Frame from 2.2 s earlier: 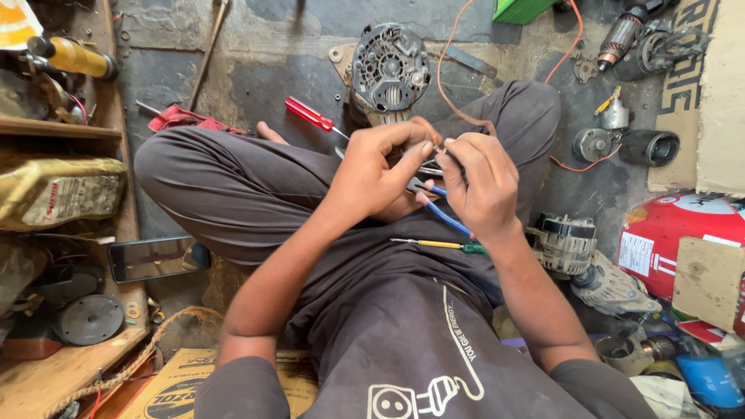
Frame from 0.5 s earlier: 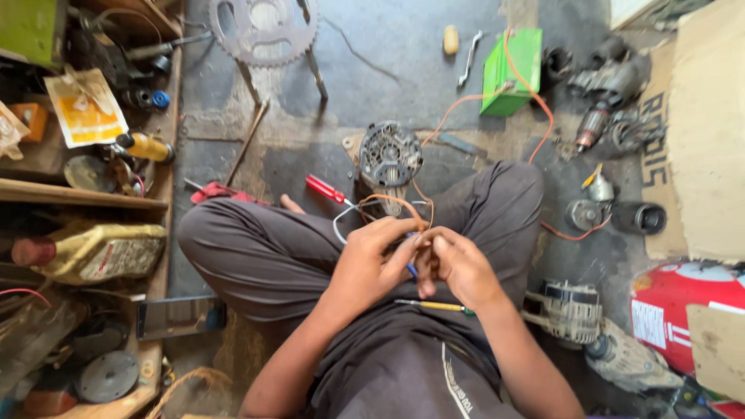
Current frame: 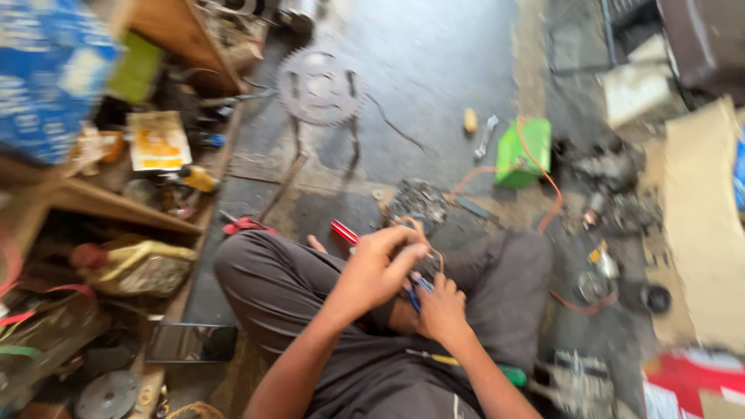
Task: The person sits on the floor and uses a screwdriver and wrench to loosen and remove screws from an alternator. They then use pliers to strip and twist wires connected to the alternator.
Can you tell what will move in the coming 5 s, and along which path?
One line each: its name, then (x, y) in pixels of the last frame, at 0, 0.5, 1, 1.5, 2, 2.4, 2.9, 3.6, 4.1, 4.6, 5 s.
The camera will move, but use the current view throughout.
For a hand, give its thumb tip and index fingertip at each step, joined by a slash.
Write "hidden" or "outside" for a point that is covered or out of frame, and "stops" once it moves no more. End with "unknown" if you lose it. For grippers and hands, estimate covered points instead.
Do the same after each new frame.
blue-handled pliers: (416, 289) (458, 292) (518, 319) (517, 307) (496, 340) (488, 347) (505, 279) (567, 314) (589, 257) (589, 292) (516, 332)
spliced orange and white wire: (410, 223) (354, 204) (406, 221) (423, 230) (430, 229) (427, 231) (442, 284) (525, 370) (505, 315) (501, 335) (396, 331)
left hand: (419, 250)/(420, 247) (383, 227)/(378, 224) (434, 256)/(439, 259) (462, 271)/(459, 276) (458, 280)/(463, 274) (452, 285)/(458, 276) (472, 346)/(471, 327) (502, 390)/(501, 384) (368, 312)/(367, 308) (259, 292)/(257, 281) (267, 251)/(278, 247)
right hand: (414, 299)/(416, 277) (459, 293)/(457, 271) (522, 345)/(518, 320) (539, 334)/(528, 305) (518, 387)/(519, 377) (512, 396)/(492, 375) (506, 323)/(498, 298) (577, 341)/(567, 325) (592, 292)/(591, 287) (590, 317)/(588, 309) (507, 360)/(506, 327)

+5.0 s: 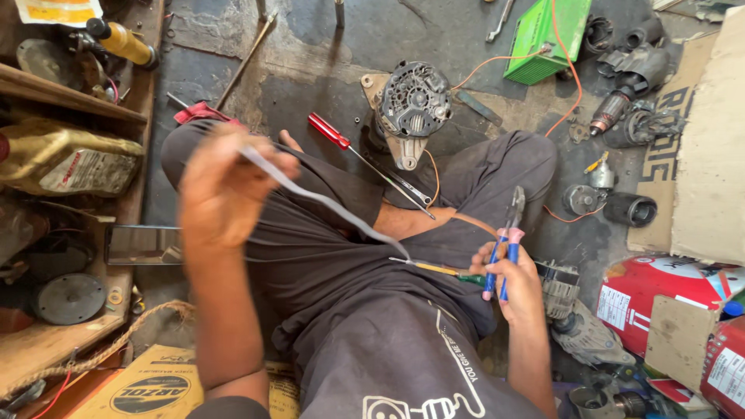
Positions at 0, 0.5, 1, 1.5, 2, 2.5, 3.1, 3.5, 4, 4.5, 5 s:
blue-handled pliers: (509, 239) (552, 223) (448, 205) (454, 204) (455, 203) (454, 202) (449, 222) (455, 234) (426, 245) (443, 234) (440, 226)
spliced orange and white wire: (390, 241) (371, 250) (400, 248) (413, 252) (415, 252) (414, 253) (359, 201) (363, 215) (359, 223) (399, 258) (401, 249)
left hand: (227, 143)/(243, 137) (372, 147)/(378, 142) (413, 174)/(416, 148) (428, 186)/(429, 169) (437, 185)/(431, 171) (434, 179)/(430, 177) (430, 201)/(426, 186) (429, 219)/(428, 228) (337, 192)/(360, 216) (421, 217)/(423, 213) (421, 221)/(400, 215)
right hand: (495, 265)/(498, 233) (528, 265)/(530, 225) (449, 264)/(445, 241) (451, 256)/(440, 226) (450, 246)/(448, 240) (442, 238)/(438, 213) (449, 252)/(444, 237) (453, 250)/(455, 247) (423, 270)/(423, 263) (451, 263)/(441, 240) (451, 274)/(432, 249)

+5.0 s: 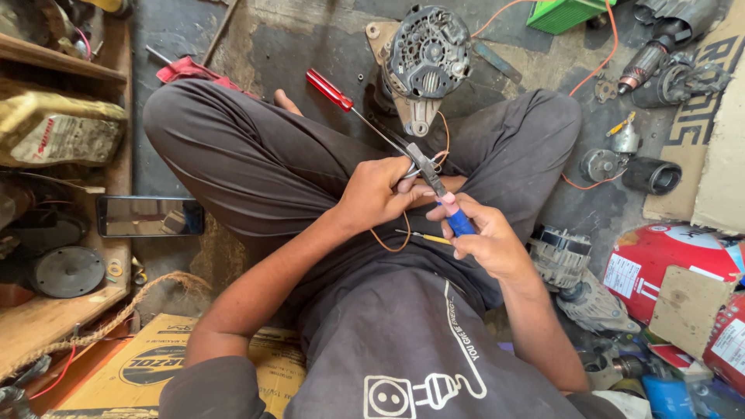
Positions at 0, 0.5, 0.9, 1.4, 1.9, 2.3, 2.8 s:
blue-handled pliers: (445, 196) (451, 190) (456, 185) (486, 185) (464, 253) (479, 256) (479, 256)
spliced orange and white wire: (403, 221) (408, 218) (407, 217) (408, 210) (419, 199) (454, 198) (462, 197)
left hand: (425, 191)/(402, 185) (437, 176)/(395, 181) (441, 170)/(398, 179) (414, 148)/(415, 153) (433, 169)/(442, 157) (463, 211)/(470, 195) (469, 208)/(483, 187)
right hand: (456, 246)/(436, 219) (455, 247)/(439, 200) (454, 247)/(443, 192) (473, 232)/(473, 202) (477, 279)/(465, 251) (481, 211)/(486, 198) (478, 209)/(499, 190)

